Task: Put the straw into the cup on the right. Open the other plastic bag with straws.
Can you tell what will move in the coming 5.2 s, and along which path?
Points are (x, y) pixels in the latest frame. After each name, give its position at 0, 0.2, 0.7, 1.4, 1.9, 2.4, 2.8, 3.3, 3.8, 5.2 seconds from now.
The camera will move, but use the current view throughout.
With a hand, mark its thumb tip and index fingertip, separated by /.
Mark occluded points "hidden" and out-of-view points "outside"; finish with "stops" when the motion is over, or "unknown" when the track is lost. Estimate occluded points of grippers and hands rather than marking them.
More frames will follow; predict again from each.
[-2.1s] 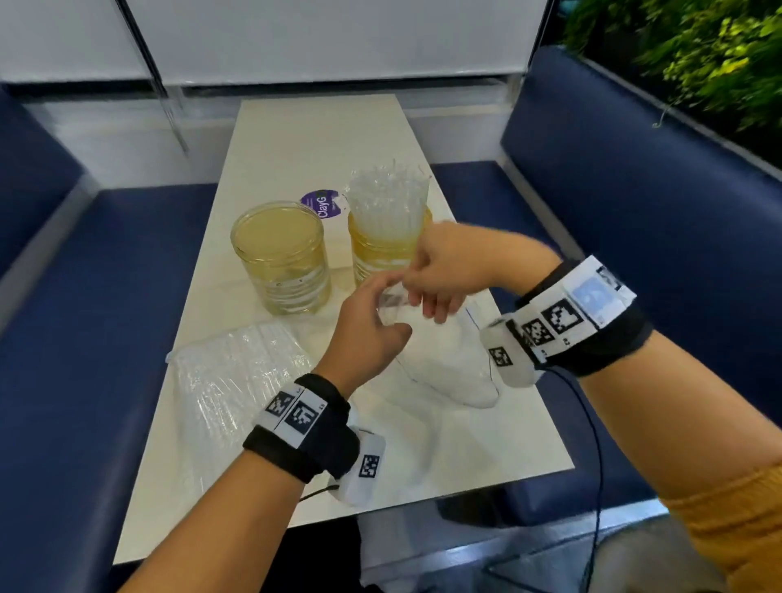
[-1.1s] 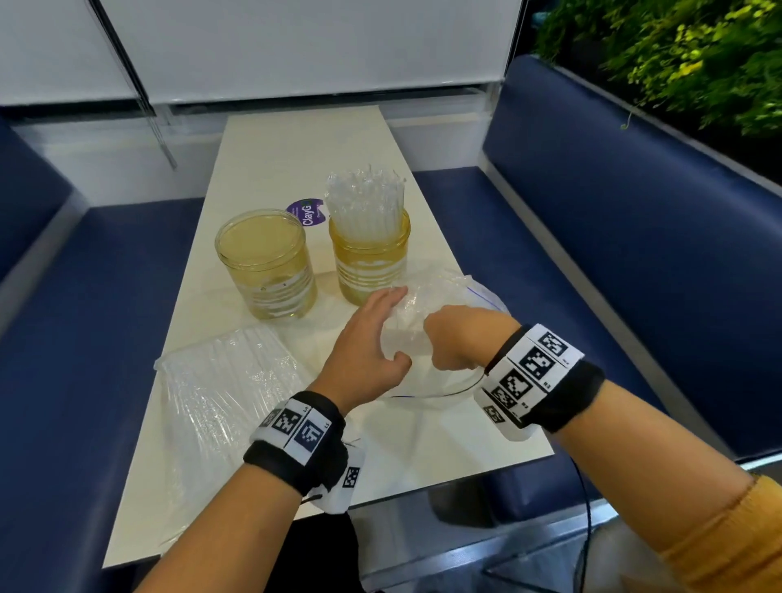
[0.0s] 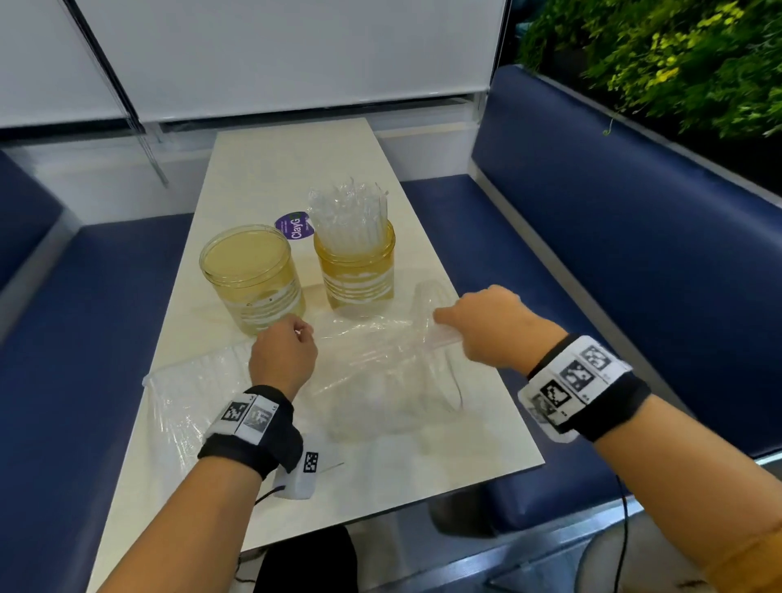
clear plastic zip bag: (381, 373) (371, 353) (371, 346) stops
clear plastic zip bag of white straws: (195, 403) (195, 403) (195, 403) (195, 403) (195, 403) (195, 403) (195, 403) (195, 403) (195, 403) (144, 416)
bunch of clear wrapped straws: (391, 348) (438, 290) (343, 190) (380, 132) (408, 134) (375, 194) (358, 214) hidden hidden hidden
left hand: (306, 329)/(310, 332) (288, 332)/(290, 335) (353, 217)/(342, 232) (390, 179)/(372, 128) (329, 178)/(313, 176) (334, 196)/(318, 195) (342, 200)/(325, 188) (343, 197)/(337, 184) (276, 185)/(285, 183) (163, 398)/(164, 397)
right hand: (475, 327)/(444, 322) (521, 287)/(509, 287) (372, 253)/(368, 231) (342, 146)/(345, 148) (388, 114)/(390, 112) (357, 189)/(359, 195) (351, 191)/(346, 177) (359, 179)/(360, 161) (328, 164)/(331, 146) (202, 358)/(210, 365)

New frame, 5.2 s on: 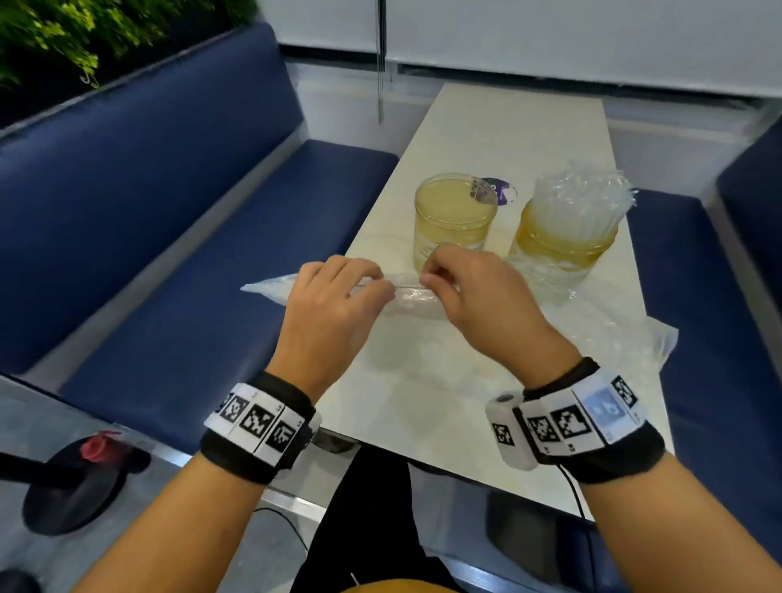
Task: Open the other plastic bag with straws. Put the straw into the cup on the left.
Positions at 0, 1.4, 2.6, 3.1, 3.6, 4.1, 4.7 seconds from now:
clear plastic zip bag of white straws: (391, 297) (388, 259) (420, 345) (424, 357) (427, 352) (414, 345) (401, 329)
bunch of white wrapped straws: hidden hidden hidden (456, 313) (460, 226) (467, 172) (474, 80)
left hand: (384, 291)/(383, 292) (361, 251)/(356, 240) (439, 329)/(473, 287) (466, 358)/(467, 282) (453, 268)/(450, 256) (464, 311)/(445, 260) (412, 295)/(424, 259)
right hand: (425, 273)/(426, 282) (445, 298)/(414, 288) (453, 340)/(458, 337) (460, 329)/(464, 317) (417, 270)/(442, 219) (451, 158)/(440, 192) (476, 85)/(472, 99)

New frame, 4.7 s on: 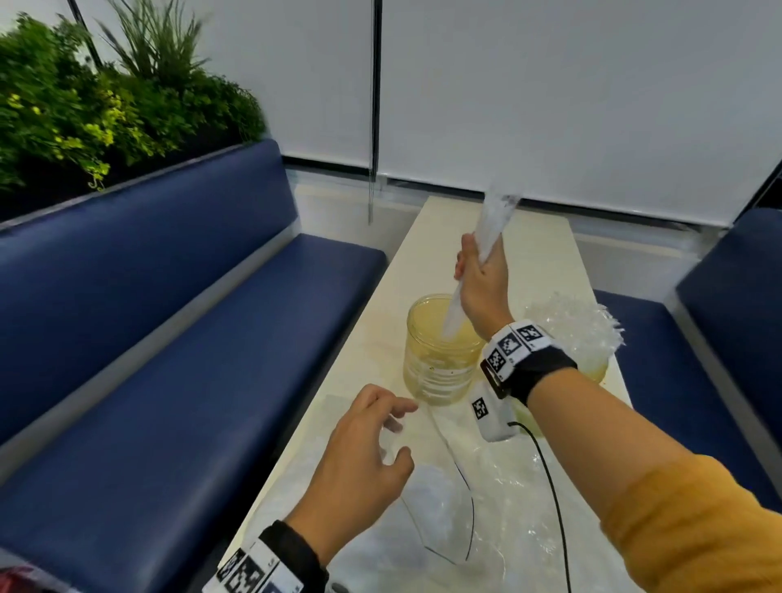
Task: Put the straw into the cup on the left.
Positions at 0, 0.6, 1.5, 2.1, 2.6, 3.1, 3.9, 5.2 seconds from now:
clear plastic zip bag of white straws: (397, 489) (395, 485) (397, 507) (408, 484) (395, 489) (393, 491) (393, 467) (397, 491)
bunch of white wrapped straws: (479, 263) (452, 340) (452, 340) (452, 340) (452, 340) (452, 340) (452, 340) hidden
bunch of white wrapped straws: hidden hidden hidden (423, 420) (422, 389) (414, 362) (466, 281) hidden
left hand: (409, 445)/(423, 407) (399, 430)/(416, 385) (416, 446)/(434, 390) (454, 443)/(427, 397) (428, 396)/(414, 408) (407, 398)/(416, 373) (387, 405)/(403, 368) (394, 432)/(425, 382)
right hand: (469, 234)/(465, 243) (465, 280)/(498, 259) (412, 452)/(414, 437) (429, 411)/(434, 394) (427, 337)/(445, 303) (384, 360)/(369, 382) (454, 251)/(448, 262) (414, 464)/(424, 437)

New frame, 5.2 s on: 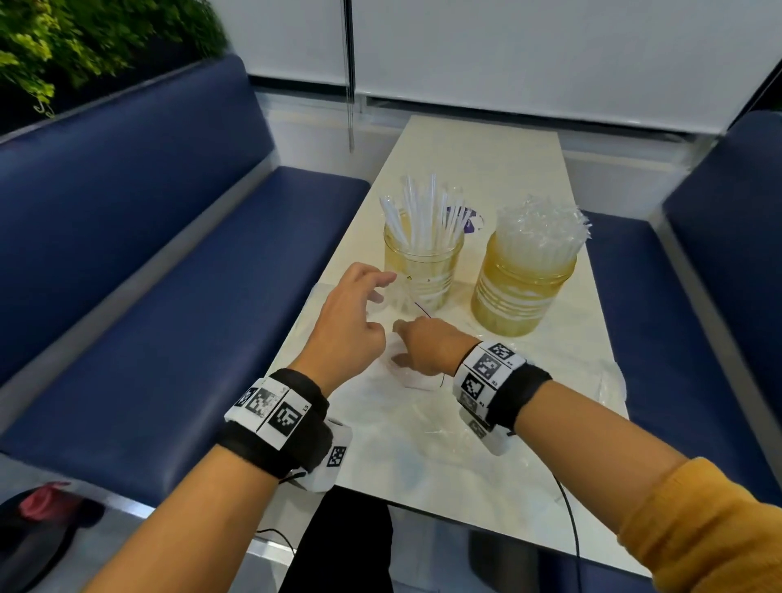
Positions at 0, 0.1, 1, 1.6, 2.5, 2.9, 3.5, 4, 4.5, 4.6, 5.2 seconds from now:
clear plastic zip bag of white straws: (373, 373) (374, 374) (368, 366) (363, 371) (362, 350) (363, 344) (364, 342) (369, 345) (371, 351) (371, 352) (375, 365)
bunch of white wrapped straws: hidden hidden (383, 263) (387, 244) (439, 120) (435, 187) hidden hidden hidden hidden hidden
left hand: (369, 324)/(396, 278) (371, 325)/(395, 277) (389, 279)/(372, 277) (409, 309)/(384, 265) (390, 296)/(379, 269) (387, 288)/(377, 264) (379, 286)/(377, 260) (373, 309)/(383, 261) (372, 323)/(391, 272) (376, 323)/(394, 272) (420, 322)/(397, 289)
right hand: (391, 358)/(402, 336) (390, 356)/(402, 337) (368, 276)/(379, 226) (361, 228)/(351, 250) (418, 78)/(421, 89) (402, 183)/(431, 170) (400, 184)/(404, 179) (388, 272)/(398, 292) (395, 352)/(392, 346) (388, 351)/(385, 339) (406, 294)/(397, 280)

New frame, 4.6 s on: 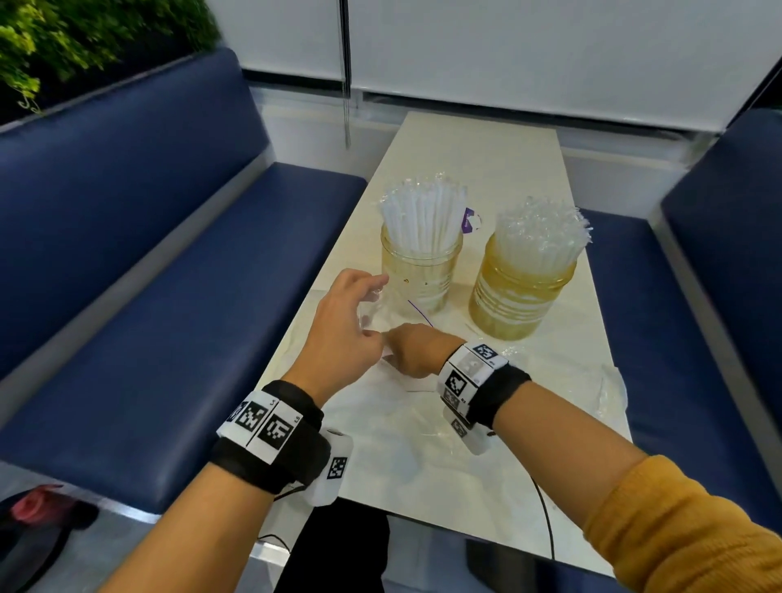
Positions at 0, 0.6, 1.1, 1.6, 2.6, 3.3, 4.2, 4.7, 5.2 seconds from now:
clear plastic zip bag of white straws: (367, 361) (371, 374) (381, 364) (378, 368) (362, 360) (353, 344) (360, 342) (361, 344) (345, 361)
bunch of white wrapped straws: hidden (394, 315) (377, 256) (375, 257) (476, 106) (423, 202) hidden hidden hidden
left hand: (372, 331)/(391, 278) (417, 329)/(394, 295) (386, 275)/(378, 282) (392, 273)/(380, 276) (387, 300)/(374, 280) (359, 291)/(362, 267) (363, 299)/(382, 262) (358, 309)/(378, 270) (410, 326)/(387, 295)
right hand: (385, 357)/(382, 345) (403, 302)/(394, 287) (393, 200)/(456, 161) (402, 196)/(388, 175) (480, 32)/(461, 72) (403, 184)/(438, 148) (383, 339)/(387, 320) (403, 346)/(393, 332) (419, 290)/(409, 285)

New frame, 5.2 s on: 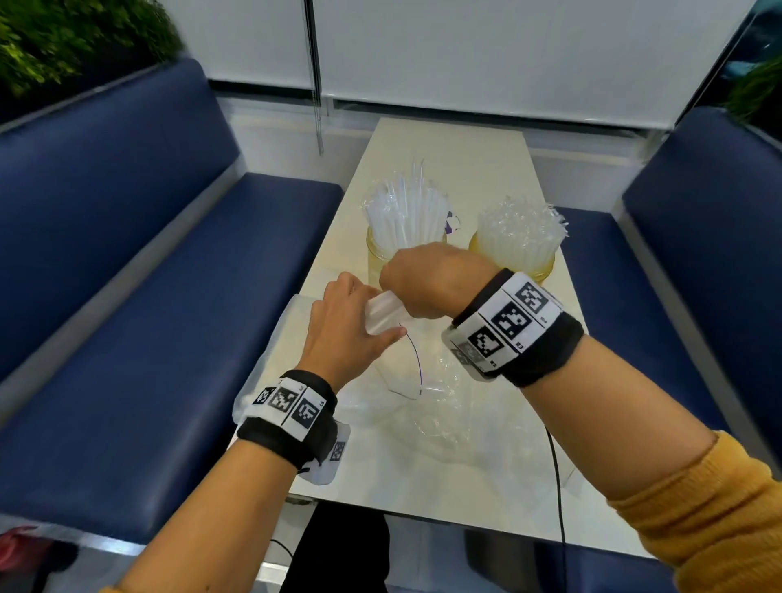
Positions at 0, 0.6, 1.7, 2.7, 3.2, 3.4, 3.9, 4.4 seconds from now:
clear plastic zip bag of white straws: (342, 367) (366, 372) (358, 365) (368, 355) (374, 344) (377, 347) (376, 356) (380, 373)
bunch of white wrapped straws: (384, 313) (374, 280) (423, 161) hidden hidden hidden hidden hidden
left hand: (404, 327)/(380, 299) (384, 288)/(375, 298) (383, 309)/(372, 291) (362, 302)/(375, 278) (369, 307)/(380, 271) (370, 316)/(386, 273) (365, 332)/(396, 282) (372, 332)/(386, 292)
right hand: (412, 292)/(401, 287) (361, 220)/(353, 219) (403, 135)/(402, 148) (401, 187)/(398, 154) (390, 218)/(406, 242) (375, 315)/(391, 325) (397, 376)/(393, 361) (461, 327)/(454, 323)

